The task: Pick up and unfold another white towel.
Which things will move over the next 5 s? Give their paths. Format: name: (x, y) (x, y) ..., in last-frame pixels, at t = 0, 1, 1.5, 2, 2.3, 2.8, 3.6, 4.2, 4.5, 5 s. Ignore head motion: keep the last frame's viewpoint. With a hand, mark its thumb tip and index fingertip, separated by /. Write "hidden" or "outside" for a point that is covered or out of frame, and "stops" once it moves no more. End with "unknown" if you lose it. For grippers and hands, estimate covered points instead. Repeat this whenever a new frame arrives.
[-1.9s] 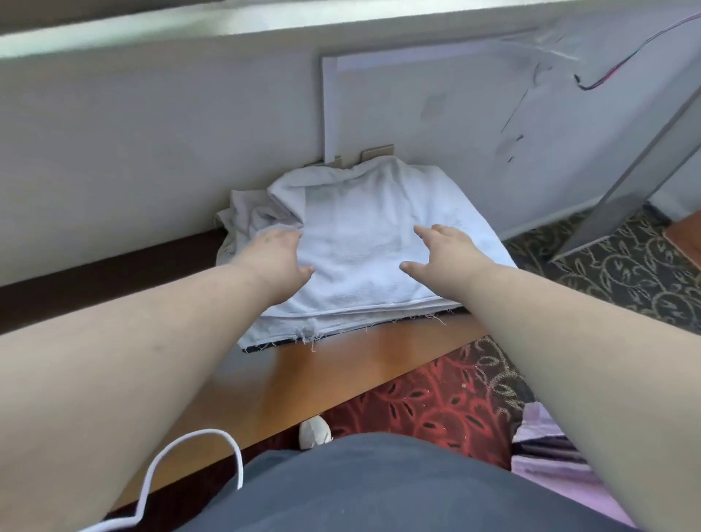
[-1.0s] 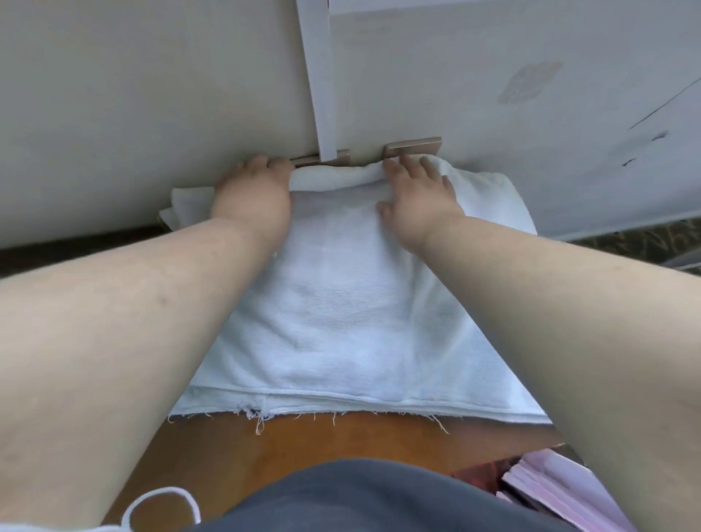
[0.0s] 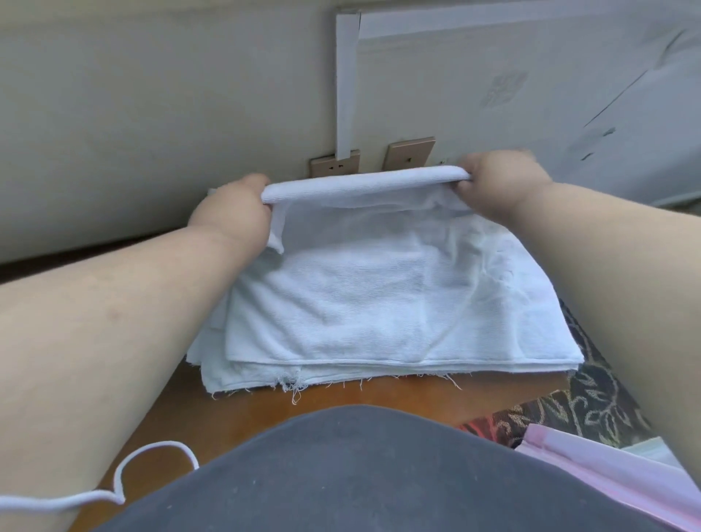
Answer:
white towel with embossed lettering: (378, 269) (368, 255) (58, 431) outside outside outside outside outside outside outside
left hand: (257, 201)/(262, 201) (284, 149)/(295, 134) unknown
right hand: (457, 177)/(465, 189) (477, 195)/(478, 211) (158, 230)/(48, 166) unknown

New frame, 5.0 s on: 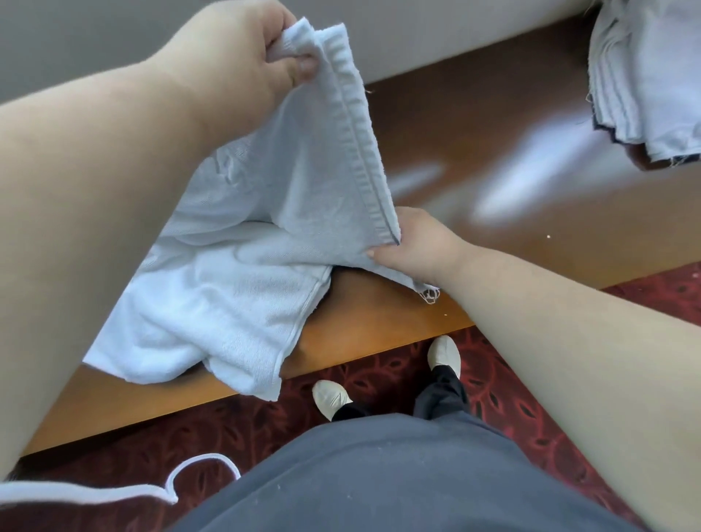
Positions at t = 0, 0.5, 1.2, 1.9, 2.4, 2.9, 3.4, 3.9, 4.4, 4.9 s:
white towel with embossed lettering: (263, 236) (330, 254) (299, 233) (312, 232) (363, 231) (376, 223) (390, 223) (386, 217) (351, 207) (359, 209)
left hand: (312, 56)/(299, 70) (382, 74)/(364, 84) (437, 211)/(428, 174) (469, 227)/(487, 217) (419, 89)/(424, 79) (440, 66)/(436, 69) (480, 108)/(472, 79) (488, 147)/(472, 136) (482, 246)/(470, 211) (506, 244)/(496, 202)
right hand: (368, 249)/(383, 247) (454, 231)/(453, 241) (405, 115)/(412, 116) (427, 89)/(422, 91) (443, 115)/(448, 112) (471, 179)/(477, 185) (490, 176)/(497, 180) (507, 226)/(529, 220) (482, 208)/(499, 207) (501, 241)/(503, 246)

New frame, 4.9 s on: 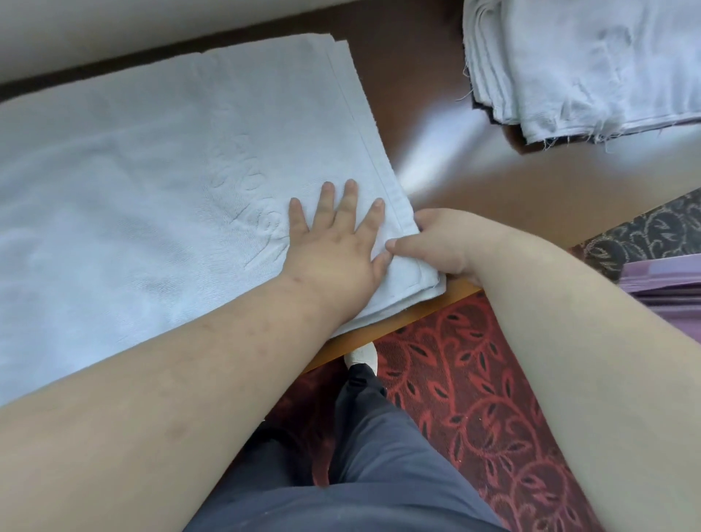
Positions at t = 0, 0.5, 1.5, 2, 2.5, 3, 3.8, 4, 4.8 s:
white towel with embossed lettering: (192, 208) (155, 244) (200, 288) (168, 273) (183, 266) (175, 254) (136, 255) (142, 262) (133, 227)
left hand: (388, 244)/(375, 193) (303, 260)/(287, 204) outside outside outside outside outside outside outside
right hand: (383, 240)/(389, 245) (311, 218)/(300, 180) outside outside outside outside outside outside outside

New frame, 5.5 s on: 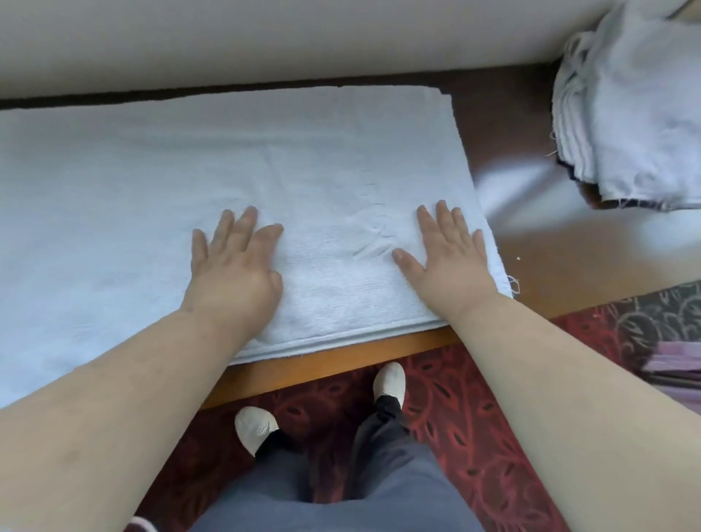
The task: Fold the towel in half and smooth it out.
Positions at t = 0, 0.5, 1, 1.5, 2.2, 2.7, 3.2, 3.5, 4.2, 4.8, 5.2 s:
white towel with embossed lettering: (241, 225) (241, 225) (302, 221) (304, 221) (240, 230) (223, 244) (200, 239) (203, 255) (236, 231) (279, 244) (295, 248)
left hand: (259, 269)/(267, 222) (411, 272)/(424, 226) (470, 172)/(447, 128) (441, 132)/(418, 91) (366, 87)/(355, 53) (209, 81)/(176, 93) outside (20, 138)/outside (197, 271)/(217, 220) (188, 261)/(170, 222) (111, 264)/(88, 246)
right hand: (400, 248)/(422, 210) (450, 255)/(477, 223) (471, 250)/(494, 268) (465, 263)/(496, 237) (405, 251)/(420, 232) (207, 297)/(220, 278) outside outside (253, 234)/(285, 188) (240, 247)/(252, 216) (89, 178)/(88, 152)

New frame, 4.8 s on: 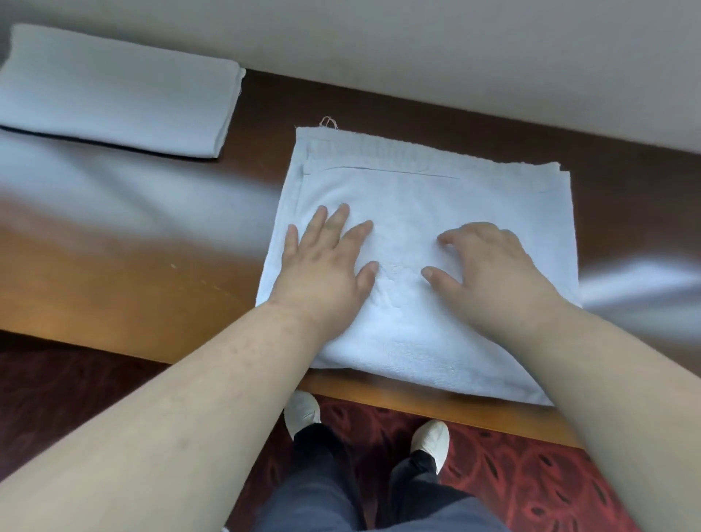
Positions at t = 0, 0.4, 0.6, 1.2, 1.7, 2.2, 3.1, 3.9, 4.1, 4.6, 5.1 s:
white towel with embossed lettering: (422, 263) (401, 259) (393, 258) (382, 261) (368, 290) (383, 317) (373, 312) (385, 293) (383, 287) (411, 261) (422, 256)
left hand: (373, 259)/(366, 218) (313, 239)/(295, 215) (317, 254)/(299, 259) (298, 297)/(275, 316) (274, 348)/(254, 338) (284, 342)/(274, 340) (258, 329)/(266, 327) (248, 323)/(247, 341) (250, 322)/(245, 334) (295, 241)/(278, 221) (326, 152)/(319, 121)
right hand: (428, 266)/(441, 239) (317, 159)/(321, 135) (319, 137)/(332, 142) (323, 122)/(333, 118) (284, 304)/(259, 305) (261, 326)/(264, 325) (254, 321)/(256, 305) (285, 375)/(278, 309) (281, 379)/(273, 298) (373, 281)/(374, 240) (412, 260)/(429, 224)

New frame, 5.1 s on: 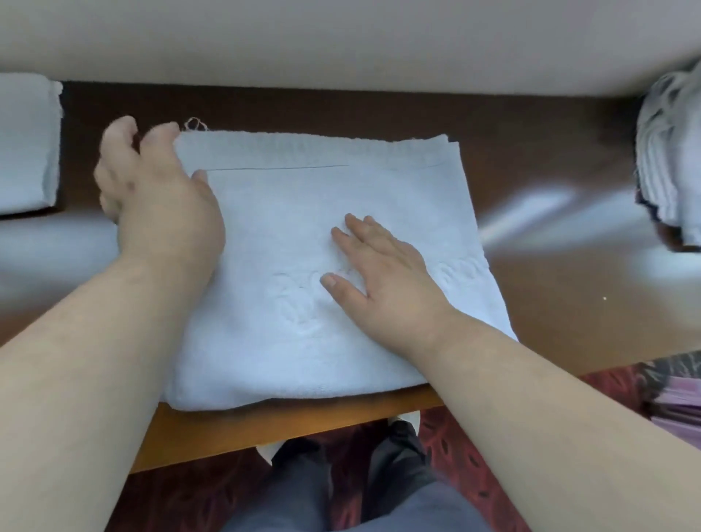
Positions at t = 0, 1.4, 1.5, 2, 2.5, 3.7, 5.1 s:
white towel with embossed lettering: (334, 263) (334, 263) (334, 263) (334, 263) (343, 266) (341, 171) (328, 165)
left hand: (198, 170)/(177, 134) (384, 292)/(377, 246) (371, 321)/(360, 267) (333, 342)/(317, 279) (273, 416)/(269, 319) (155, 96)/(150, 100) (338, 171)/(328, 123)
right hand: (330, 269)/(339, 222) (395, 241)/(380, 196) (385, 302)/(385, 259) (413, 310)/(424, 256) (433, 355)/(439, 275) (502, 112)/(506, 108) (364, 156)/(368, 116)

